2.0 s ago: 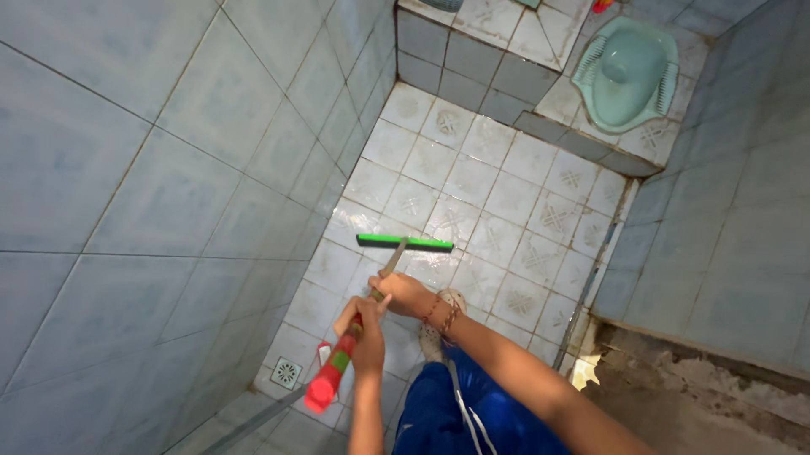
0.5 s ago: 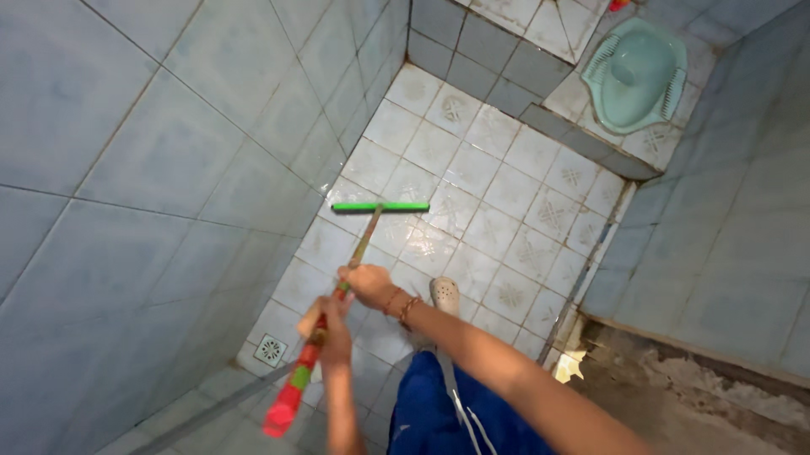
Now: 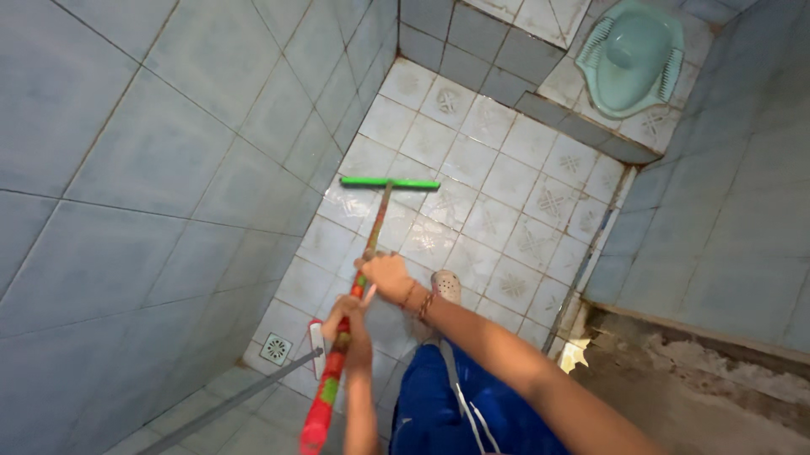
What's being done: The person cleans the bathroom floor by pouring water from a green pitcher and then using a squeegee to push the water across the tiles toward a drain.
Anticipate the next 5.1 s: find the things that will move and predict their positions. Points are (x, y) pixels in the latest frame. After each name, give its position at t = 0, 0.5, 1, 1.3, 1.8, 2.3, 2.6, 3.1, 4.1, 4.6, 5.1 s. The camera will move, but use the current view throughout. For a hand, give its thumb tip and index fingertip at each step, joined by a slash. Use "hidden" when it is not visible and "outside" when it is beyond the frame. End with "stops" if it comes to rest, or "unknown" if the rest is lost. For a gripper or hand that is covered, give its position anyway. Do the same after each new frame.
green floor squeegee with long red handle: (368, 253) (432, 236) (397, 261) (416, 264) (497, 292) (525, 307) (493, 287) (486, 289) (463, 286) (501, 295) (518, 287)
left hand: (354, 302)/(358, 315) (425, 275)/(421, 288) (374, 279)/(373, 295) (400, 281)/(391, 301) (494, 290)/(476, 300) (521, 303)/(507, 307) (494, 281)/(484, 291) (491, 290)/(472, 300) (465, 282)/(453, 300) (489, 304)/(484, 315) (496, 296)/(490, 310)
right hand: (371, 278)/(365, 268) (432, 249)/(428, 241) (389, 275)/(386, 267) (402, 281)/(401, 268) (484, 300)/(493, 285) (510, 312)/(520, 300) (479, 293)/(487, 280) (468, 289)/(477, 279) (448, 285)/(454, 276) (488, 289)/(488, 281) (500, 285)/(499, 278)

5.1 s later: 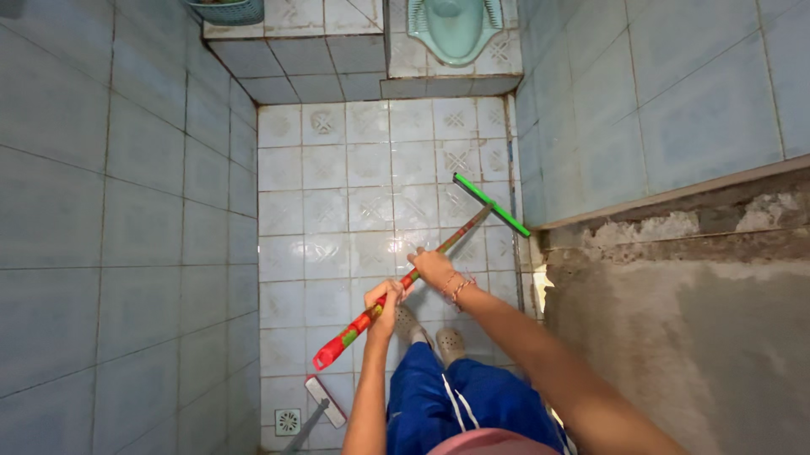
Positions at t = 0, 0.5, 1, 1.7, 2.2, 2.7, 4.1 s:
green floor squeegee with long red handle: (424, 263) (405, 273) (332, 326) (407, 278) (358, 316) (343, 341) (380, 363)
left hand: (396, 285)/(398, 299) (379, 298)/(375, 312) (308, 341)/(311, 357) (396, 307)/(397, 317) (333, 348)/(343, 349) (318, 377)/(326, 390) (375, 381)/(373, 405)
right hand: (417, 267)/(414, 261) (400, 276)/(399, 270) (329, 334)/(326, 320) (405, 281)/(401, 274) (357, 319)/(350, 311) (340, 351)/(334, 340) (379, 359)/(380, 354)

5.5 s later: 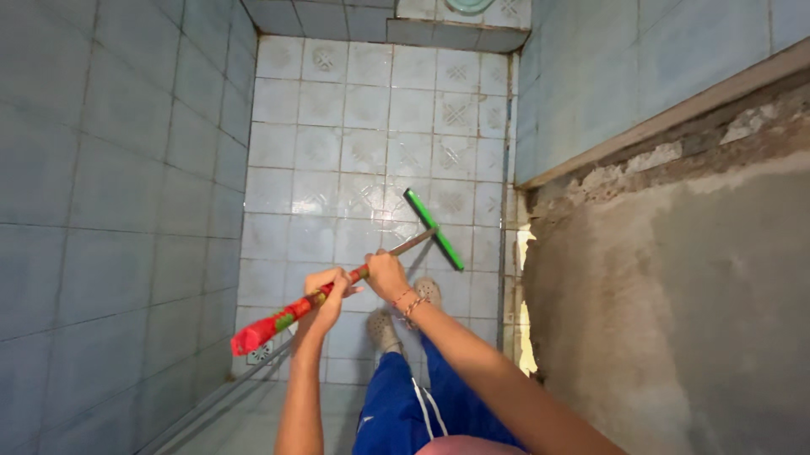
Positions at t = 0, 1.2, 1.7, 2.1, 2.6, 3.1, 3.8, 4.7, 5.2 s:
green floor squeegee with long red handle: (370, 267) (334, 297) (263, 313) (340, 277) (362, 275) (275, 321) (318, 257) (252, 332) (302, 257)
left hand: (346, 276)/(346, 294) (303, 306)/(300, 325) (233, 322)/(232, 341) (299, 307)/(296, 326) (336, 307)/(334, 320) (244, 335)/(251, 353) (313, 301)/(308, 310) (219, 357)/(223, 374) (294, 298)/(295, 301)
right hand: (366, 271)/(370, 266) (339, 295)/(343, 293) (263, 315)/(274, 311) (345, 278)/(346, 278) (364, 280)/(365, 276) (282, 324)/(287, 319) (328, 263)/(327, 260) (266, 336)/(266, 329) (321, 256)/(311, 251)

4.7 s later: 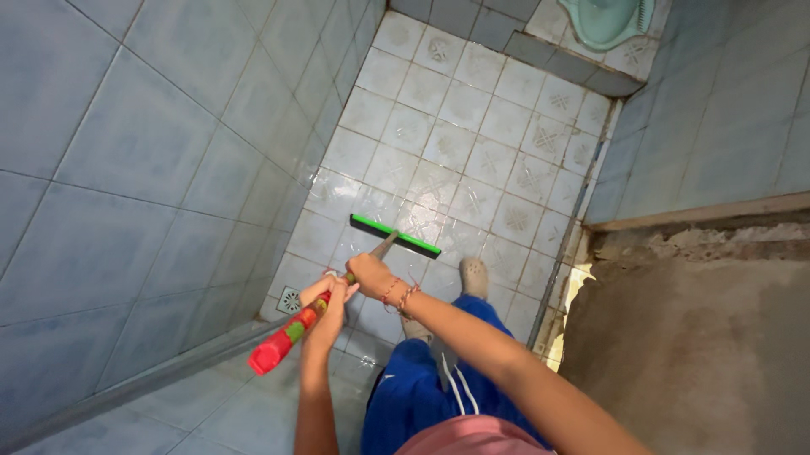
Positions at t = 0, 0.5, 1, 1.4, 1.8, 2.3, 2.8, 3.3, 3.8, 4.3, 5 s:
green floor squeegee with long red handle: (357, 270) (418, 218) (414, 220) (407, 234) (470, 196) (519, 175) (504, 170) (476, 131) (471, 108) (469, 89) (476, 112)
left hand: (343, 280)/(343, 297) (423, 250)/(423, 253) (414, 242)/(414, 250) (413, 242)/(412, 259) (508, 184)/(505, 204) (541, 170)/(533, 175) (515, 163)/(512, 174) (486, 130)/(487, 134) (479, 109)/(481, 111) (476, 85)/(475, 84) (473, 110)/(473, 117)
right hand: (353, 281)/(354, 275) (419, 225)/(411, 217) (410, 228)/(409, 225) (395, 255)/(400, 249) (465, 218)/(437, 194) (585, 184)/(616, 174) (619, 141)/(637, 128) (595, 54)/(605, 49) (575, 20)/(583, 9) outside (576, 29)/(576, 24)

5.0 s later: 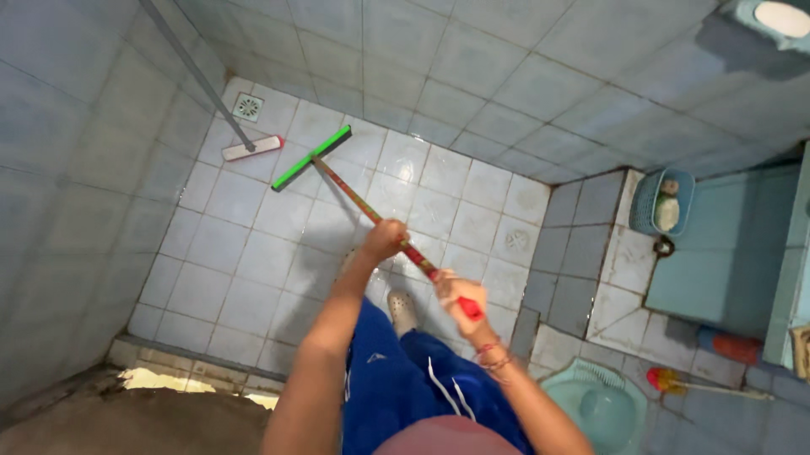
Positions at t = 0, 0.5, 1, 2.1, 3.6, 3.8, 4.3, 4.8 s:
green floor squeegee with long red handle: (382, 225) (404, 266) (373, 259) (409, 336) (450, 293) (426, 265) (512, 323) (519, 293)
left hand: (408, 240)/(400, 241) (439, 274)/(432, 277) (403, 265)/(395, 269) (446, 347)/(436, 349) (475, 304)/(469, 307) (449, 271)/(442, 275) (532, 345)/(527, 345) (528, 313)/(523, 314)
right hand: (442, 300)/(452, 304) (494, 335)/(510, 346) (432, 344)/(446, 356) outside (540, 393)/(551, 404) (511, 364)/(516, 373) (636, 439)/outside (633, 388)/(635, 399)

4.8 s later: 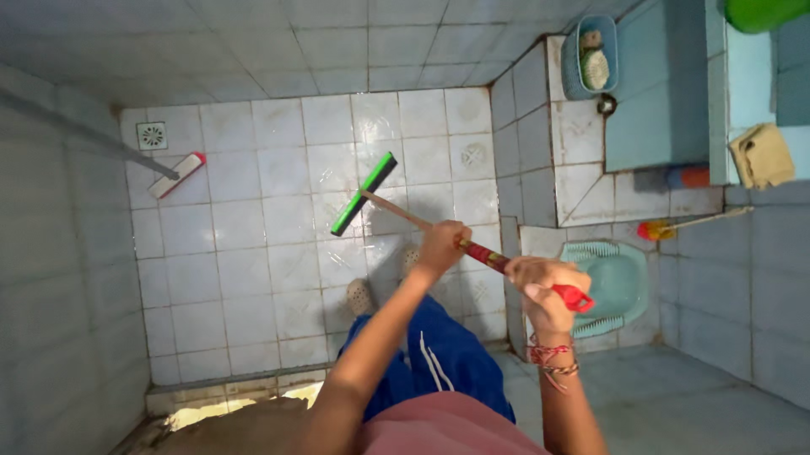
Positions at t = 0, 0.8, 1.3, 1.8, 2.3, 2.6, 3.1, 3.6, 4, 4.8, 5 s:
green floor squeegee with long red handle: (433, 230) (491, 178) (476, 153) (404, 155) (409, 237) (369, 253) (297, 272) (281, 370) (258, 368) (244, 359) (246, 395)
left hand: (466, 238)/(460, 242) (524, 197)/(521, 193) (501, 165)/(500, 167) (429, 165)/(429, 169) (444, 239)/(441, 241) (403, 256)/(402, 258) (340, 263)/(336, 267) (340, 344)/(332, 351) (318, 340)/(310, 348) (313, 330)/(309, 333) (317, 362)/(313, 367)
right hand: (535, 289)/(546, 297) (648, 209)/(655, 224) (609, 165)/(614, 179) (508, 183)/(517, 192) (520, 275)/(529, 283) (451, 325)/(464, 329) (335, 364)/(354, 367) outside outside outside outside

